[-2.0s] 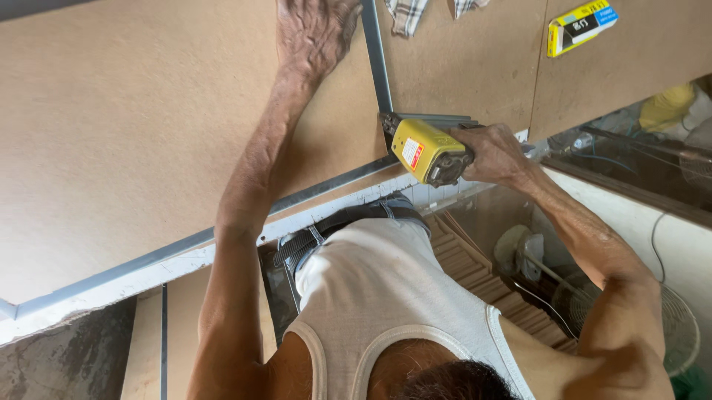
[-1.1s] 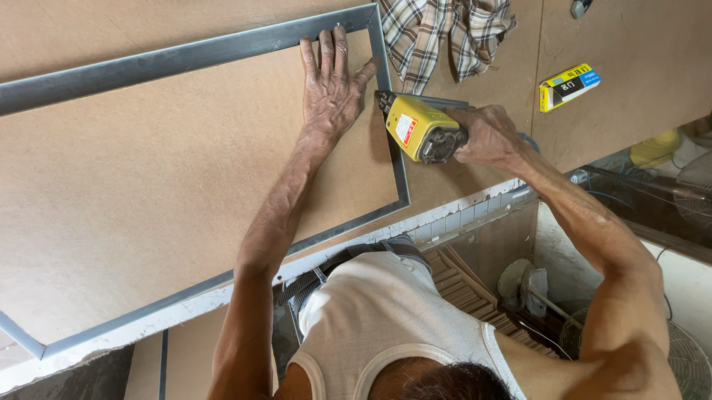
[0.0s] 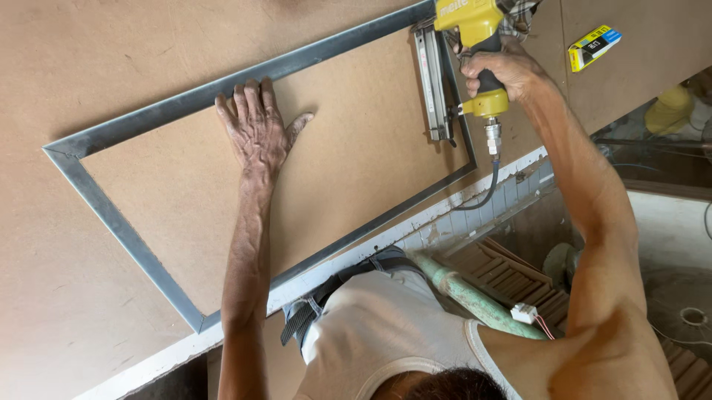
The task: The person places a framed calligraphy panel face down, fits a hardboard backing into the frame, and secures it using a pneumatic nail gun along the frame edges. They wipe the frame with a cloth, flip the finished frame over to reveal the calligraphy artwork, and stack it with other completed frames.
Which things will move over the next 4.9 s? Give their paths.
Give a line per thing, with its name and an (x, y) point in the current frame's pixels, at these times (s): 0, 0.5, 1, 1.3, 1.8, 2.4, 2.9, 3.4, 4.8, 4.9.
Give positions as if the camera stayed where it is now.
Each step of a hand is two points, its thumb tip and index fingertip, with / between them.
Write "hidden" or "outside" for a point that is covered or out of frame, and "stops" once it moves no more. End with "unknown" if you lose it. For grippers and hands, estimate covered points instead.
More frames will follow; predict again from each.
yellow pneumatic nail gun: (469, 50) (473, 58) (429, 68) (387, 73) (388, 73) (261, 107) (225, 108) (191, 141) (217, 234) (222, 229)
left hand: (311, 115)/(261, 79) (317, 116)/(269, 88) (318, 111)/(273, 85) (322, 108)/(278, 81) (324, 106)/(282, 80) (212, 160)/(135, 118) (227, 155)/(151, 112) (212, 194)/(128, 183) (229, 263)/(194, 255) (229, 263)/(194, 255)
right hand: (468, 70)/(461, 52) (471, 77)/(464, 54) (430, 100)/(417, 74) (393, 106)/(378, 82) (393, 108)/(380, 83) (282, 141)/(259, 119) (249, 146)/(228, 121) (218, 175)/(196, 150) (246, 261)/(235, 237) (252, 255)/(242, 235)

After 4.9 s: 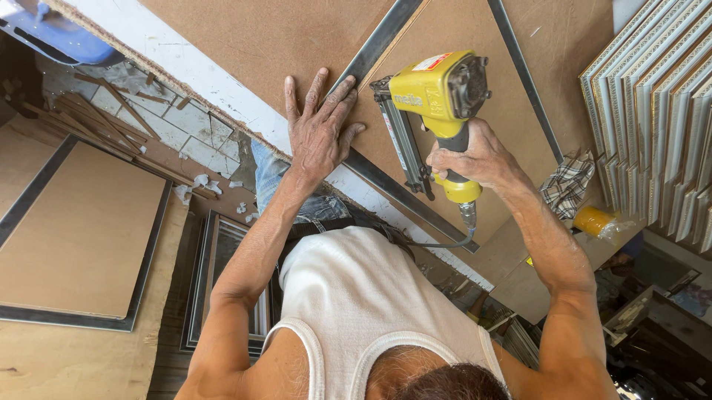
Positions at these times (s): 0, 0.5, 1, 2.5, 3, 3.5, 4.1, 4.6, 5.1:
yellow pneumatic nail gun: (439, 120) (458, 207) (454, 248) (415, 227) (451, 267) (452, 261) (479, 287) (481, 284) (513, 253)
left hand: (365, 130)/(353, 92) (360, 127)/(358, 81) (331, 168)/(397, 133) (336, 167)/(405, 141) (393, 197)/(440, 180) (393, 207)/(444, 186) (424, 228)/(464, 213) (423, 232)/(462, 214) (443, 163)/(457, 128)
right hand: (435, 157)/(430, 137) (442, 232)/(441, 214) (436, 265)/(436, 248) (393, 252)/(397, 230) (427, 281)/(433, 261) (430, 280)/(434, 263) (460, 297)/(463, 281) (462, 296)/(465, 281) (503, 256)/(511, 252)

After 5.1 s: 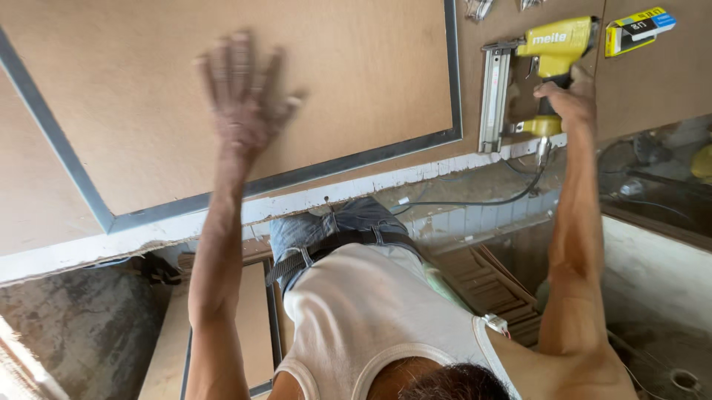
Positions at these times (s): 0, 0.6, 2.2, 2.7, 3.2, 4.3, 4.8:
dark picture frame with hardboard backing: (245, 78) (261, 68) hidden hidden hidden hidden hidden
dark glazed picture frame with white inner border: hidden hidden hidden hidden hidden (348, 330) (337, 320)
left hand: (298, 100)/(270, 54) outside outside (425, 101)/(431, 85) (411, 142)/(417, 120) (360, 345)/(359, 367) (340, 324)/(342, 331)
right hand: (536, 86)/(545, 70) (494, 47)/(484, 45) unknown

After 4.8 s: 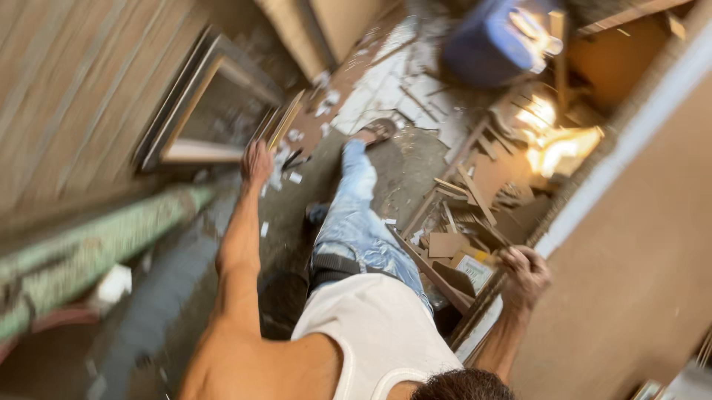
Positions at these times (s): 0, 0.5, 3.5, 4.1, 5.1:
dark glazed picture frame with white inner border: (276, 124) (377, 86) (595, 324) stops
plaid cloth: outside outside (498, 341) (581, 244) (484, 352)
left hand: (284, 134)/(270, 125) (334, 123)/(325, 122) (643, 202)/(656, 208) (635, 192)/(642, 194) (645, 193)/(650, 192)
right hand: (518, 246)/(516, 245) (433, 144)/(413, 155) (537, 330)/(553, 368) (581, 218)/(600, 242) (511, 336)/(522, 372)

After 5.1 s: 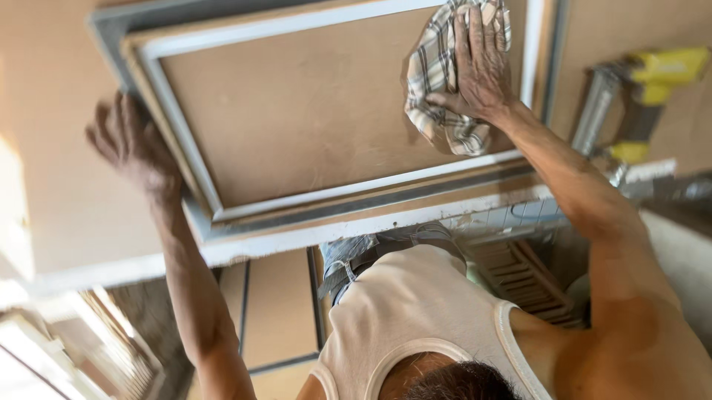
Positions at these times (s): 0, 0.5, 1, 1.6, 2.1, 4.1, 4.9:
plaid cloth: (454, 78) (252, 153) (481, 116) (322, 129) outside outside outside
black and gold calligraphy panel with hardboard back: hidden hidden hidden hidden hidden outside (187, 104)
right hand: (420, 103)/(455, 16) (224, 187)/(198, 118) (439, 143)/(448, 76) (319, 145)/(312, 120) outside outside (466, 40)/(472, 19)

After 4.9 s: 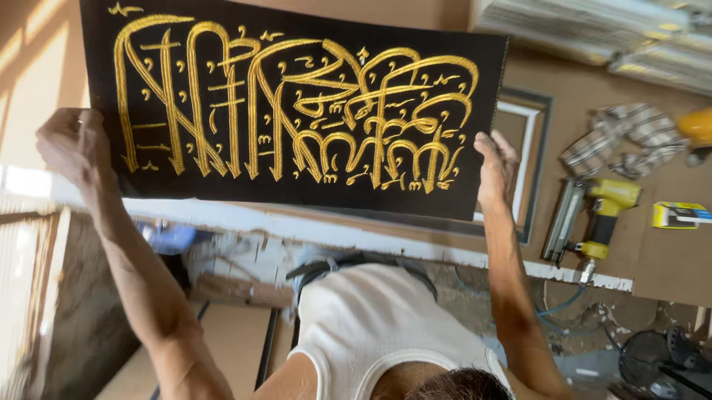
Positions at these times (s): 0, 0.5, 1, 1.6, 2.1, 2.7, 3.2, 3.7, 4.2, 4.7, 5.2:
black and gold calligraphy panel with hardboard back: (295, 109) (305, 177) (304, 181) (310, 185) (300, 185) (312, 183) (303, 173) (385, 90) (404, 169) (404, 155) (404, 154)
left hand: (89, 119)/(94, 116) (292, 155)/(293, 147) (320, 125)/(318, 120) (298, 142)/(298, 133) (299, 129)/(300, 130) (155, 232)/(164, 231) (149, 211)/(157, 218) (114, 149)/(104, 138) (248, 160)/(255, 142) (272, 129)/(274, 115) (272, 129)/(273, 111)
right hand: (480, 142)/(485, 132) (455, 181)/(452, 175) (456, 193)/(457, 179) (460, 178)/(457, 163) (456, 181)/(456, 166) (455, 160)/(456, 146) (447, 123)/(444, 123) (669, 138)/(633, 103) (545, 232)/(546, 199) (523, 199)/(538, 177) (514, 194)/(527, 174)

